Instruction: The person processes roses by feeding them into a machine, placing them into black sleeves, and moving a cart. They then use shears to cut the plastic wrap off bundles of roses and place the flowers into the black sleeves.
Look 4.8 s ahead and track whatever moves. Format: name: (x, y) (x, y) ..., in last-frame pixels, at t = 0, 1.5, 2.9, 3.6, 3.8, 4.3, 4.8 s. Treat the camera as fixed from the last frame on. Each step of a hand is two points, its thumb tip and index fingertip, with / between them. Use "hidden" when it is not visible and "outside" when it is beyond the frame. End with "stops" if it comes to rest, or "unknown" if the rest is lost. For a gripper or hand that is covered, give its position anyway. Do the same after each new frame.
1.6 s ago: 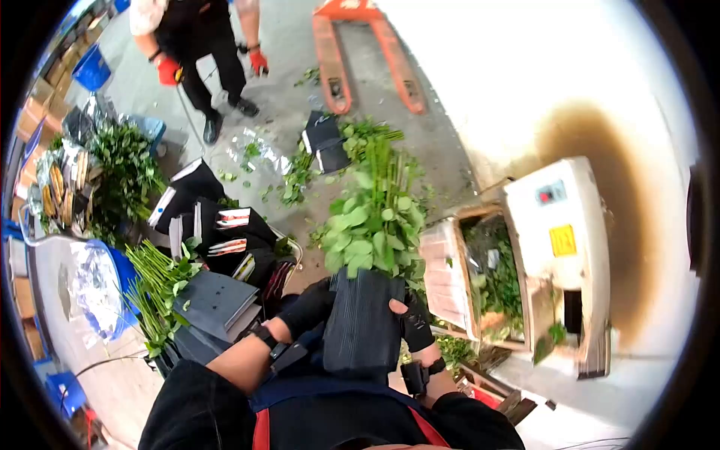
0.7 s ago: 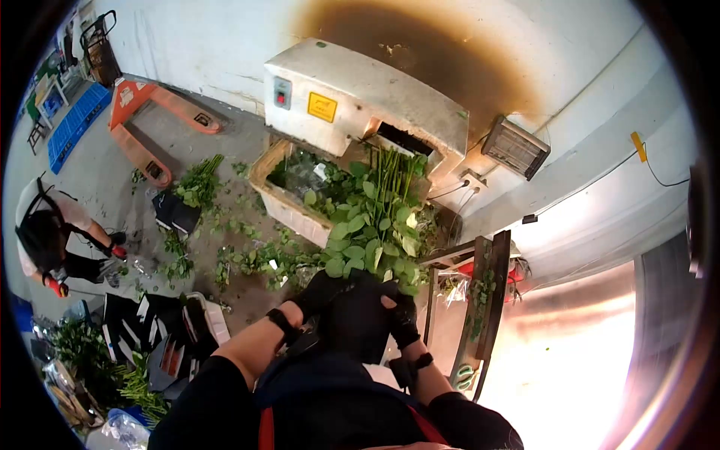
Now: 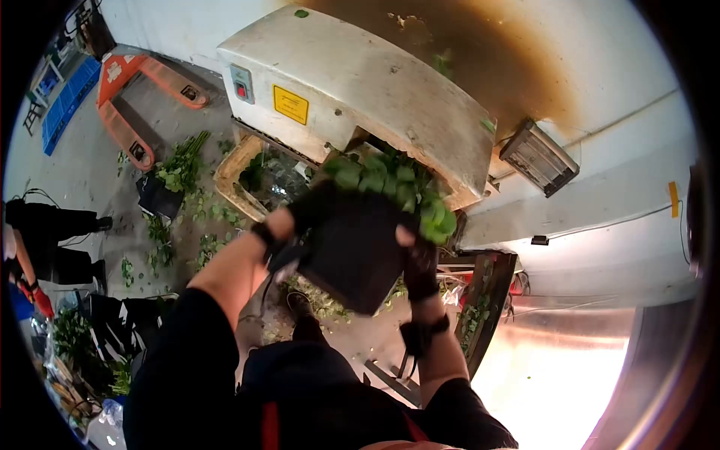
rose bundle in black sleeve: (366, 225) (176, 405) hidden hidden hidden (175, 401) (175, 401)
rose bundle in black sleeve: (152, 202) (152, 202) (152, 202) (155, 198) (146, 200) (96, 231) (68, 336)
left hand: (359, 202)/(365, 192) (156, 446)/(159, 443) (150, 205)/(149, 207) (153, 203)/(151, 205) (146, 202)/(144, 204) (95, 232)/(92, 229) (68, 340)/(67, 337)
right hand: (401, 237)/(404, 221) (159, 391)/(155, 378) (175, 178)/(173, 184) (170, 187)/(172, 193) (168, 185)/(171, 190) unknown

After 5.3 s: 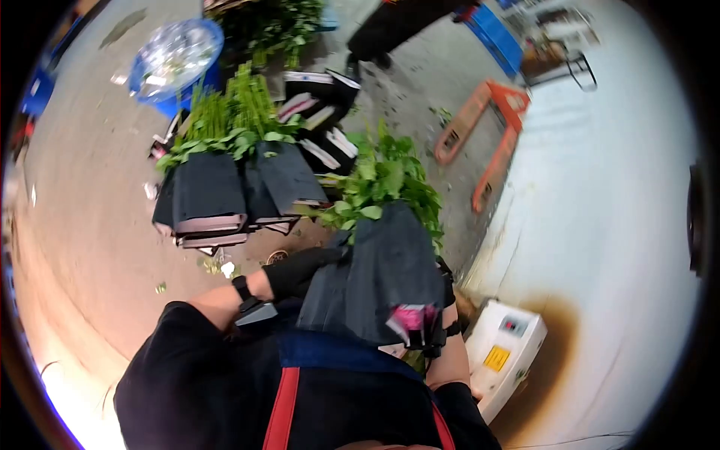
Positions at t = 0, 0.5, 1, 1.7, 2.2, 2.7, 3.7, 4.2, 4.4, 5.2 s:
rose bundle in black sleeve: hidden (426, 354) (390, 389) (358, 408) (385, 430) (408, 429) (430, 409) (412, 405) (389, 382) (299, 146)
rose bundle in black sleeve: (338, 253) (391, 324) (369, 355) (347, 368) (380, 403) (399, 405) (421, 389) (399, 391) (379, 370) (286, 155)
left hand: (339, 254)/(354, 258) (381, 326)/(400, 322) (361, 365)/(375, 364) (338, 371)/(343, 373) (400, 431)/(423, 421) (416, 435)/(418, 432) (451, 409)/(448, 409) (421, 404)/(417, 405) (408, 385)/(401, 379) (281, 131)/(292, 137)

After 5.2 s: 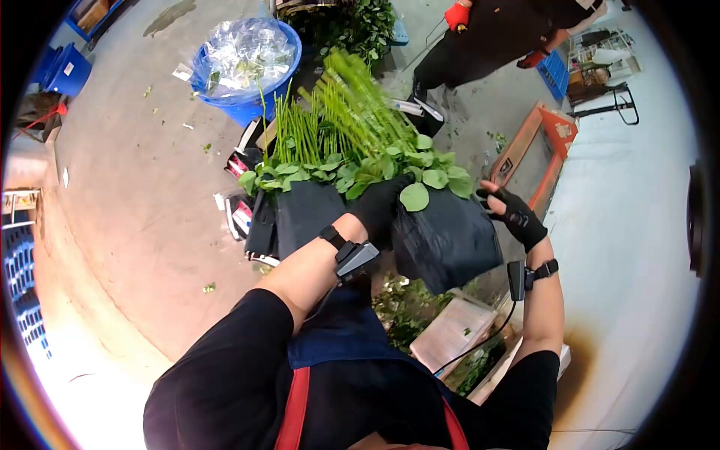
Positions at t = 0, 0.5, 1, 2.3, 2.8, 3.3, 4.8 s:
rose bundle in black sleeve: (419, 193) (435, 163) (399, 155) (390, 140) stops
rose bundle in black sleeve: (399, 197) (419, 176) (383, 171) (375, 158) stops
left hand: (414, 182)/(421, 188) (441, 148)/(443, 149) (401, 156)/(389, 151) (208, 385)/(207, 382) (185, 379)/(188, 383) (105, 261)/(108, 261) (214, 54)/(209, 54)
right hand: (489, 201)/(481, 187) (499, 164)/(490, 167) (464, 160)/(460, 157) (335, 326)/(338, 320) (205, 351)/(210, 341) (138, 209)/(148, 201) (265, 257)/(265, 263)

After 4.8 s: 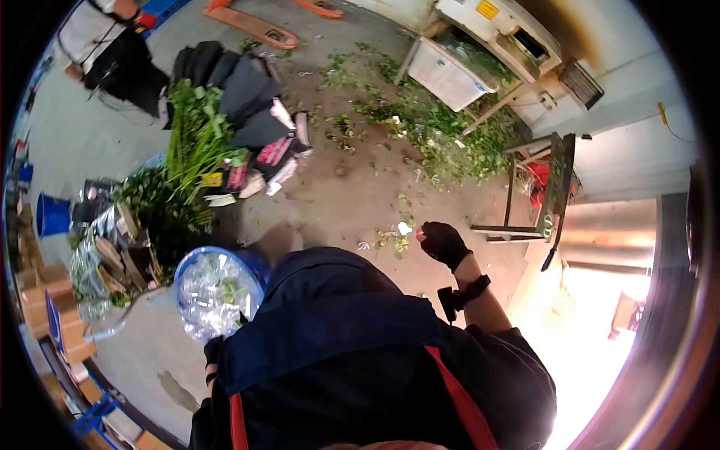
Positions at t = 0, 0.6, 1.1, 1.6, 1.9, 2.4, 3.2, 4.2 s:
light blue platform cart: (135, 242) (135, 242) (135, 242) (135, 242) (135, 242) (146, 243) (139, 237) (202, 177)
left hand: (224, 336)/(225, 340) (244, 157)/(242, 164) (286, 97)/(286, 103) (257, 130)/(259, 139) (210, 190)/(211, 198) (107, 293)/(116, 306) (108, 275)/(110, 279) (186, 98)/(192, 92)
right hand: (420, 235)/(423, 235) (418, 73)/(423, 63) (438, 12)/(444, 10) (437, 12)/(440, 11) (400, 80)/(403, 81) (309, 104)/(311, 102) (273, 133)/(271, 131) (461, 98)/(459, 95)

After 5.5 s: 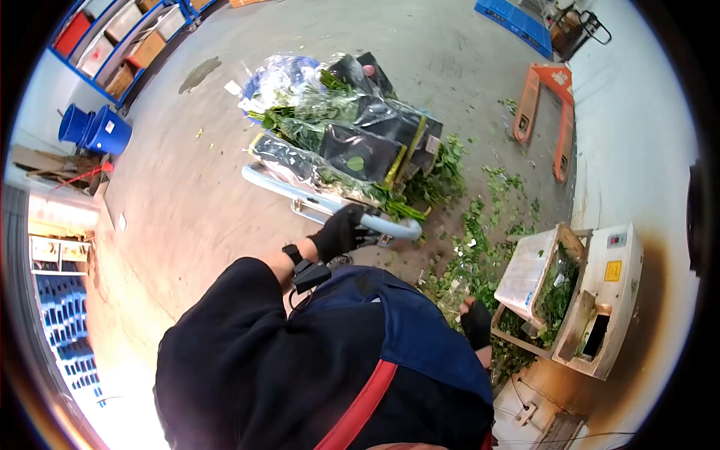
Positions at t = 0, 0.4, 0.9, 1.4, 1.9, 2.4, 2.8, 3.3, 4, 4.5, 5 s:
light blue platform cart: (354, 169) (333, 191) (352, 170) stops
plastic-wrapped rose bundle: (338, 144) (294, 151) (295, 144) (523, 304) (498, 361) (470, 312) (452, 312) (486, 330) (483, 324) (511, 256) (521, 212)
mint green shears: hidden hidden hidden hidden (400, 428) (388, 416) (382, 408) (469, 360) (460, 352) (509, 281) (543, 220)
left hand: (364, 212)/(375, 213) (291, 230)/(293, 246) (291, 194)/(295, 178) (470, 275)/(482, 255) (490, 329)/(497, 325) (450, 286)/(451, 278) (421, 298)/(426, 291) (453, 318)/(455, 306) (443, 316)/(447, 302) (470, 256)/(471, 250) (477, 225)/(477, 218)
right hand: (462, 307)/(464, 303) (357, 167)/(364, 151) (359, 181)/(367, 167) (481, 337)/(489, 324) (394, 425)/(391, 425) (394, 413)/(381, 413) (394, 402)/(388, 397) (463, 380)/(461, 355) (471, 349)/(453, 343) (514, 281)/(496, 274) (545, 213)/(533, 212)

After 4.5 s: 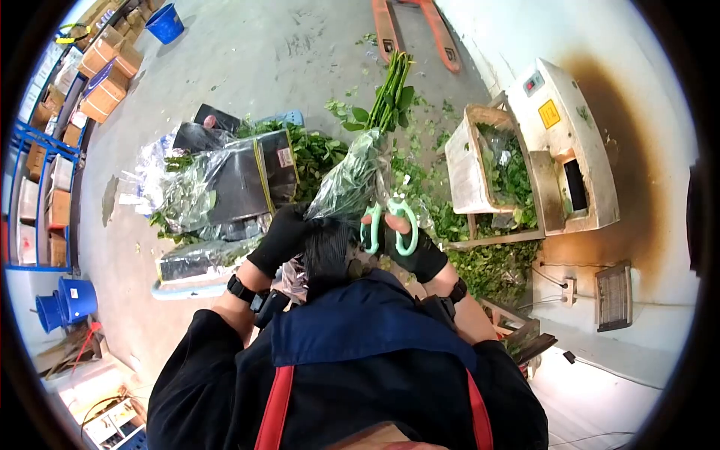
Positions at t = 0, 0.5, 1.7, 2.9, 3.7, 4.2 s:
plastic-wrapped rose bundle: (343, 202) (329, 150) (366, 159) (338, 124) (363, 121) (354, 96)
mint green shears: (386, 219) (389, 129) (404, 142) (380, 111) (434, 151) (454, 167)
left hand: (324, 224)/(326, 216) (313, 191)/(313, 183) (360, 214)/(349, 202) (333, 160)/(325, 159) (331, 123)/(328, 118) (334, 107)/(323, 110)
right hand: (386, 218)/(366, 223) (381, 122)/(372, 131) (418, 136)/(407, 125) (374, 121)/(378, 113) (396, 143)/(395, 143) (446, 168)/(450, 173)

